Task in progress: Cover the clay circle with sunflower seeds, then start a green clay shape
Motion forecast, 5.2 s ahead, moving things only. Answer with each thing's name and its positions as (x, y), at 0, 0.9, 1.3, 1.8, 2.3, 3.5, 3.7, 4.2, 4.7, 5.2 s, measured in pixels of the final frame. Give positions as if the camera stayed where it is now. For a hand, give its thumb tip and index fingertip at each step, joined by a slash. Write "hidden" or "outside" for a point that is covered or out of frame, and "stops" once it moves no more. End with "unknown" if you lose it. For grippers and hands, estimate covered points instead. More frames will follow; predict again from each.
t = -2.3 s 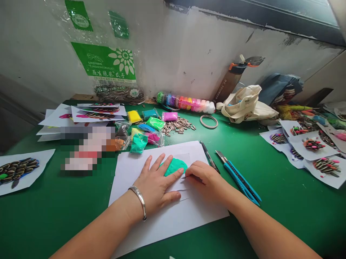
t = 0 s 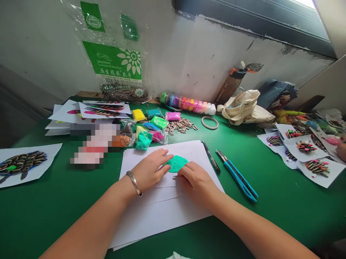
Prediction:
single sunflower seed: (175, 177) hidden hidden (176, 155) (186, 149) (177, 154) (177, 153) (183, 150) hidden hidden
left hand: (169, 165)/(175, 158) (163, 167)/(175, 162) (160, 170)/(175, 162) (154, 165)/(171, 156) (155, 162)/(170, 156) (170, 171)/(175, 168) (170, 171)/(175, 168) (171, 170)/(176, 163) (171, 169)/(173, 161) (159, 162)/(170, 160)
right hand: (184, 175)/(180, 180) (179, 173)/(177, 180) (179, 172)/(176, 177) (182, 159)/(180, 163) (190, 151)/(188, 153) (181, 152)/(179, 158) (181, 152)/(178, 157) (189, 151)/(183, 152) (190, 160)/(177, 157) (187, 166)/(174, 162)

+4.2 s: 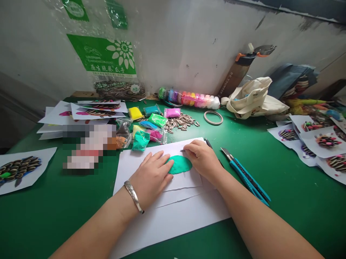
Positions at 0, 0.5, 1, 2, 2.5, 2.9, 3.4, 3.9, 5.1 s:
left hand: (170, 173)/(176, 165) (170, 172)/(173, 163) (157, 164)/(169, 161) (155, 169)/(169, 165) (155, 169)/(169, 165) (156, 169)/(169, 169) (157, 168)/(170, 166) (157, 169)/(169, 169) (156, 168)/(169, 163)
right hand: (190, 150)/(183, 152) (191, 160)/(177, 157) (188, 167)/(173, 164) (190, 171)/(178, 171) (190, 169)/(178, 168) (194, 165)/(178, 160) (196, 163)/(180, 157) (200, 164)/(184, 163) (204, 172)/(189, 169)

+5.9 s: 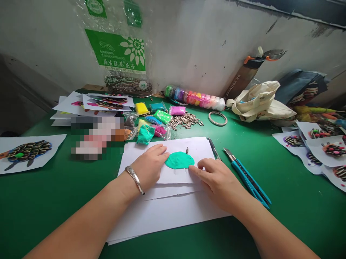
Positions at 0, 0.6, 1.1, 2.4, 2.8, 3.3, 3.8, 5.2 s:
right hand: (204, 173)/(190, 169) (200, 173)/(188, 170) (201, 174)/(188, 172) (206, 170)/(192, 168) (206, 170)/(193, 168) (205, 168)/(191, 162) (188, 173)/(178, 168) (178, 176)/(176, 156)

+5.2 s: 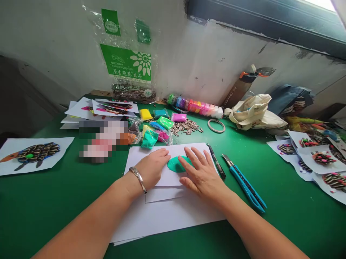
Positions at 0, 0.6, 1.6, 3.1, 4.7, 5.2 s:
left hand: (158, 165)/(172, 158) (159, 164)/(170, 164) (156, 153)/(167, 151) (161, 163)/(166, 163) stops
right hand: (181, 179)/(178, 160) (172, 177)/(169, 162) (185, 159)/(181, 153) (144, 128)/(148, 132) (162, 136)/(160, 137) (141, 123)/(141, 127)

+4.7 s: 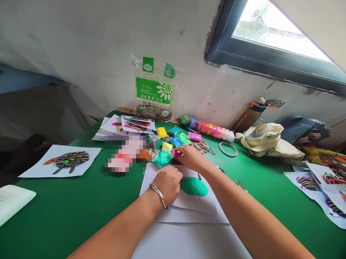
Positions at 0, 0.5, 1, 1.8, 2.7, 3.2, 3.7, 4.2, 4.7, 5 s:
bag of orange-brown clay: (145, 154) (145, 154) (145, 155) (193, 180) (194, 179) (193, 180) (197, 181) (193, 180) (192, 190) (193, 190)
left hand: (178, 179)/(182, 182) (176, 179)/(182, 183) (180, 181)/(187, 168) (188, 170)/(186, 160) (199, 175)/(195, 179) (201, 178)/(194, 182) (200, 180)/(195, 182) (201, 177)/(191, 185) (201, 183)/(193, 193) (199, 184)/(194, 193)
right hand: (178, 154)/(176, 154) (161, 141)/(159, 143) (150, 159)/(148, 154) (198, 175)/(195, 180) (205, 177)/(203, 183) (201, 181)/(204, 189) (207, 179)/(210, 188) (197, 183)/(203, 190) (196, 188)/(200, 196) (198, 187)/(204, 195)

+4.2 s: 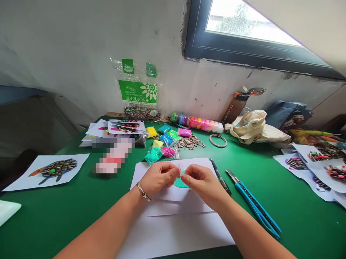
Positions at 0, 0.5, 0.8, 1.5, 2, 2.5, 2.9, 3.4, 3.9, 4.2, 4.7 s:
bag of orange-brown clay: (177, 173) (176, 183) (177, 183) (179, 177) (180, 177) (175, 177) (177, 178) stops
left hand: (183, 169)/(176, 179) (183, 175)/(177, 186) (182, 176)/(179, 185) (183, 177)/(182, 180) (183, 177)/(181, 181) (184, 178)/(180, 182) (183, 177)/(180, 181) (183, 178)/(180, 180) (184, 176)/(180, 182) (185, 183)/(179, 183) (185, 177)/(179, 184)
right hand: (181, 176)/(188, 182) (179, 181)/(185, 187) (182, 179)/(188, 187) (186, 178)/(191, 183) (187, 176)/(192, 183) (183, 181)/(187, 186) (188, 172)/(195, 182) (189, 175)/(193, 184) (183, 182)/(190, 185) (184, 187)/(189, 189) (182, 187)/(187, 190)

